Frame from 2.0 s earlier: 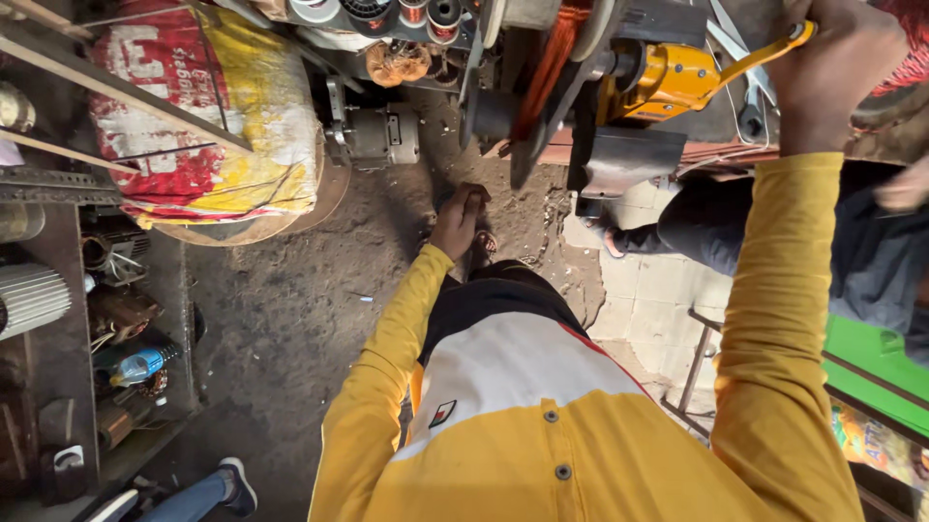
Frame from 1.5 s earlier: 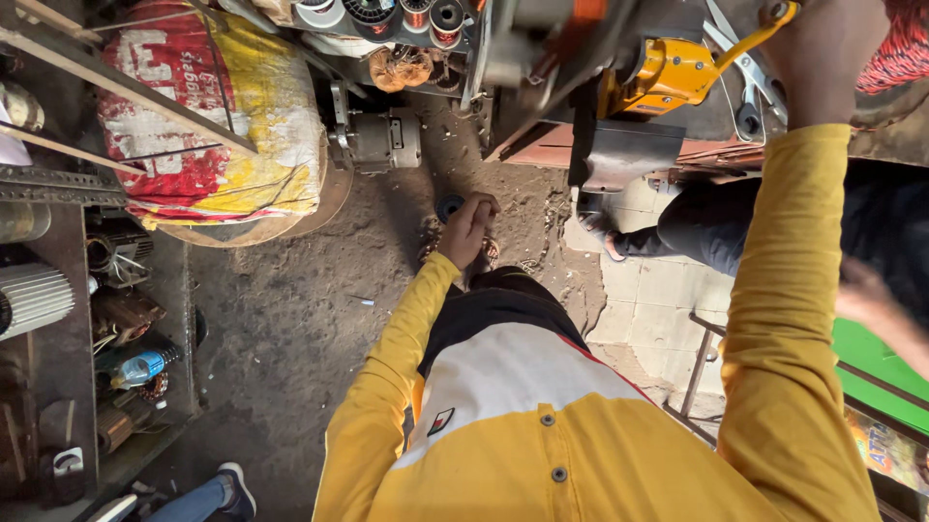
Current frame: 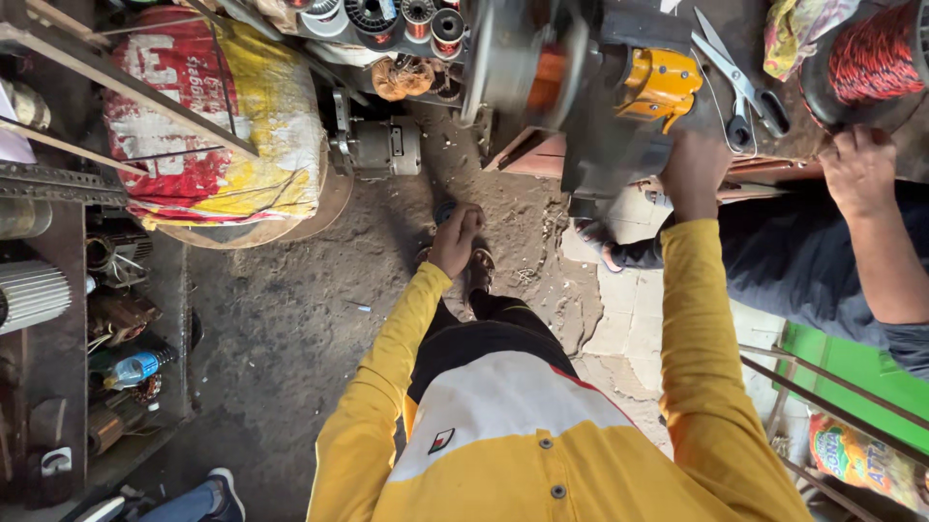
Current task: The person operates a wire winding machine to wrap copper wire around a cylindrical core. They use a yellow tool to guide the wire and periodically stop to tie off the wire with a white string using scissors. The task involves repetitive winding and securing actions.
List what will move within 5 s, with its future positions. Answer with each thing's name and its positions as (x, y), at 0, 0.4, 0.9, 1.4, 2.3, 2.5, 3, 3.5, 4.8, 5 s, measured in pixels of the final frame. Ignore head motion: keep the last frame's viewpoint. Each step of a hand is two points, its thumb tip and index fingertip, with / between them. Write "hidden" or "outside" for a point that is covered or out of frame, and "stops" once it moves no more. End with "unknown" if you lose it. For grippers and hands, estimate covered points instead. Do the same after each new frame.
yellow crank handle: (674, 123) (676, 143) (719, 134) (737, 73) (675, 142) (686, 156) (743, 84) (699, 106) (745, 79) (734, 67)
winding frame with copper wire coil: (544, 75) (540, 62) (542, 63) (542, 72) (539, 65) (544, 61) (554, 83) (553, 54) (542, 62) (578, 59)
right hand: (670, 159)/(673, 150) (679, 165)/(683, 171) (780, 112)/(766, 150) (776, 35)/(764, 44) (673, 164)/(675, 169) (705, 161)/(707, 183) (786, 45)/(771, 65) (693, 83)/(692, 86) (771, 48)/(786, 64) (748, 39)/(759, 41)

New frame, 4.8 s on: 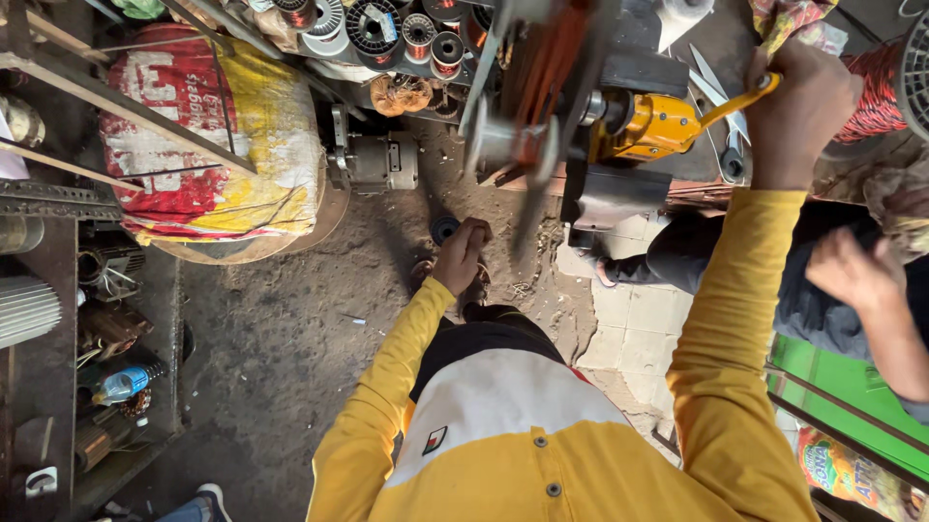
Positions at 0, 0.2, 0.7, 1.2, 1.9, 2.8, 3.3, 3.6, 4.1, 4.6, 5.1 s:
yellow crank handle: (737, 103) (726, 90) (694, 102) (694, 126) (672, 163) hidden hidden hidden (718, 182) (718, 182) (676, 160)
winding frame with copper wire coil: (540, 84) (574, 80) (546, 104) (550, 110) (564, 93) (568, 100) (568, 100) (568, 100) (568, 100) (568, 100) (545, 67)
left hand: (482, 233)/(486, 234) (483, 230)/(488, 232) (488, 225)/(492, 228) (491, 218)/(495, 220) (492, 217)/(494, 219) (485, 247)/(489, 248) (478, 246)/(483, 247) (477, 246)/(482, 249) (478, 246)/(481, 248) (476, 246)/(480, 249) (469, 245)/(475, 246)
right hand: (762, 72)/(776, 88) (739, 63)/(749, 65) (697, 93)/(699, 90) (662, 127)/(676, 127) (661, 137)/(683, 113) (684, 155)/(729, 119) (634, 79)/(646, 71) (630, 88)/(629, 71) (619, 85)/(631, 68) (597, 119)/(599, 102) (673, 181)/(681, 155)

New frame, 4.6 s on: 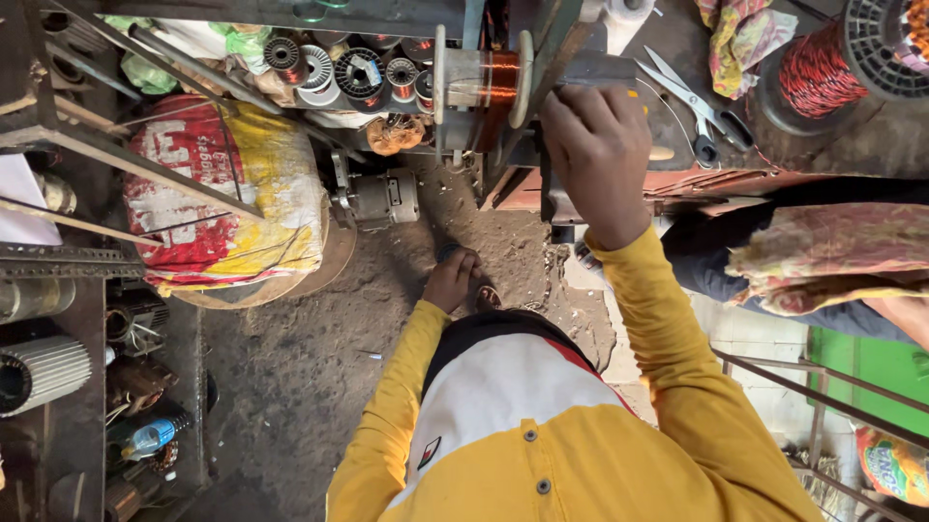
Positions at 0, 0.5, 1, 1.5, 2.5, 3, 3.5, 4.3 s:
yellow crank handle: (658, 152) (644, 152) (632, 142) (640, 153) (685, 98) (657, 115) (643, 152) (653, 107)
winding frame with copper wire coil: (498, 83) (508, 80) (493, 101) (512, 80) (523, 75) (510, 94) (519, 75) (511, 85)
right hand: (549, 114)/(547, 97) (647, 173)/(649, 148) (638, 156)/(640, 150) (638, 172)/(648, 172) (729, 72)/(722, 77) (648, 115)/(656, 105) (670, 162)/(668, 174) (652, 100)/(659, 96)

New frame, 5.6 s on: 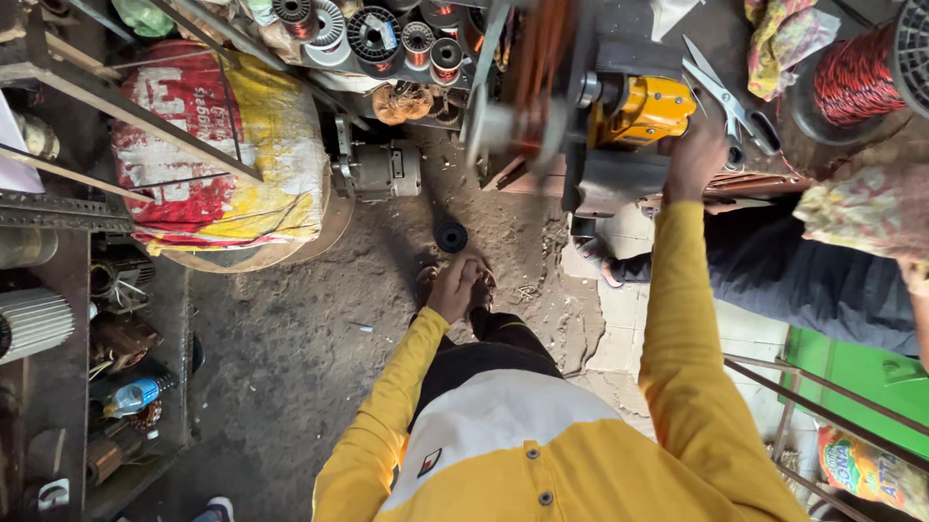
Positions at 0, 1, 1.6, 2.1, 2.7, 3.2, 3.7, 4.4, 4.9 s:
yellow crank handle: (674, 142) (696, 97) (690, 173) (709, 97) (678, 166) (720, 103) (668, 148) (725, 106) (667, 148)
winding frame with copper wire coil: (540, 80) (540, 104) (538, 93) (553, 105) (549, 59) (548, 106) (538, 91) (544, 102) (546, 89)
right hand: (675, 126)/(682, 116) (716, 84)/(711, 82) (726, 168)/(717, 194) (739, 70)/(736, 74) (697, 178)/(694, 197) (764, 70)/(754, 71) (671, 163)/(672, 164) (758, 71)/(757, 77) (671, 166)/(671, 166)

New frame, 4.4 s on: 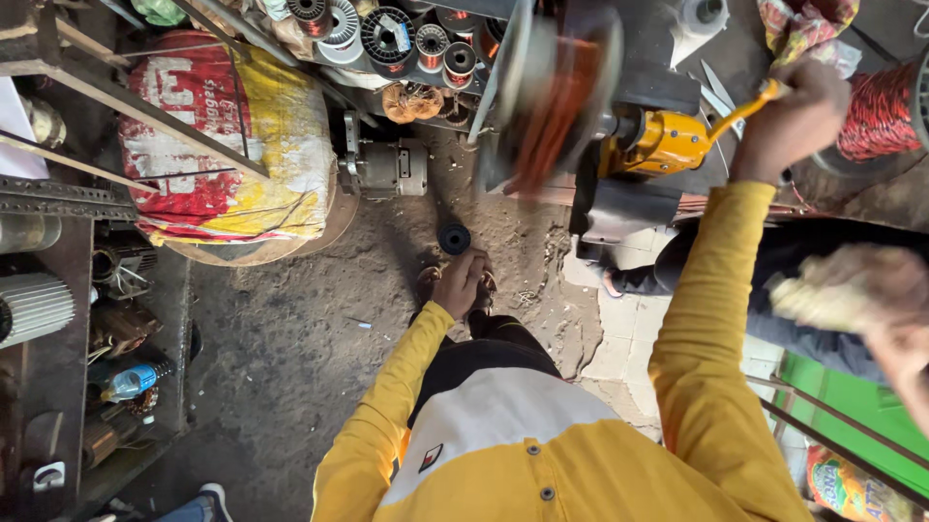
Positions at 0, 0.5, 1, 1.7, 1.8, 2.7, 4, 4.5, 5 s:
yellow crank handle: (742, 112) (680, 152) (742, 159) (683, 158) (686, 180) (699, 149) (694, 166) (694, 199) (745, 153)
winding frame with copper wire coil: (557, 101) (560, 88) (555, 92) (556, 77) (550, 75) (555, 91) (559, 97) (551, 108) (553, 90)
right hand: (777, 78)/(776, 84) (683, 171)/(683, 171) (819, 123)/(797, 149) (684, 180)/(684, 190) (706, 184)/(697, 210) (696, 131)/(706, 115) (681, 156)/(690, 152) (730, 197)/(715, 224) (811, 121)/(799, 146)

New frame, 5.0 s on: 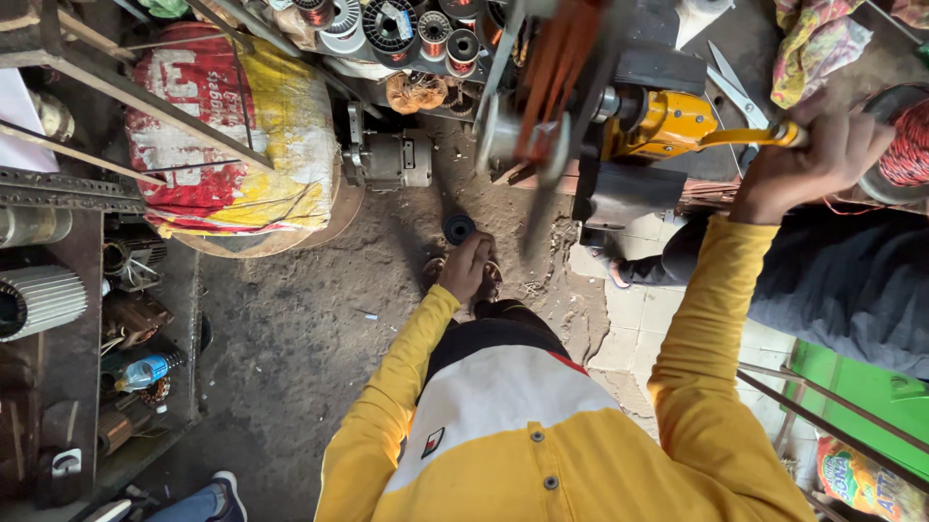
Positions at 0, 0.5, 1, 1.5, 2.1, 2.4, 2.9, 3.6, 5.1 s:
yellow crank handle: (748, 136) (732, 89) (710, 116) (687, 145) (679, 158) (702, 155) (702, 155) (685, 150) (697, 144)
winding frame with copper wire coil: (552, 75) (578, 80) (555, 93) (514, 111) (533, 112) (560, 97) (560, 97) (518, 71) (530, 74)
left hand: (488, 244)/(491, 245) (490, 232)/(493, 231) (494, 219)/(497, 218) (493, 215)/(498, 211) (495, 220)/(498, 223) (494, 243)/(498, 240) (459, 128)/(460, 109) (500, 112)/(496, 106) (517, 129)/(503, 96)
right hand: (816, 102)/(803, 128) (740, 68)/(752, 63) (712, 107)/(705, 101) (660, 126)/(681, 125) (671, 156)/(687, 145) (626, 230)/(637, 221) (532, 203)/(521, 190) (540, 258)/(535, 237) (751, 162)/(754, 149)

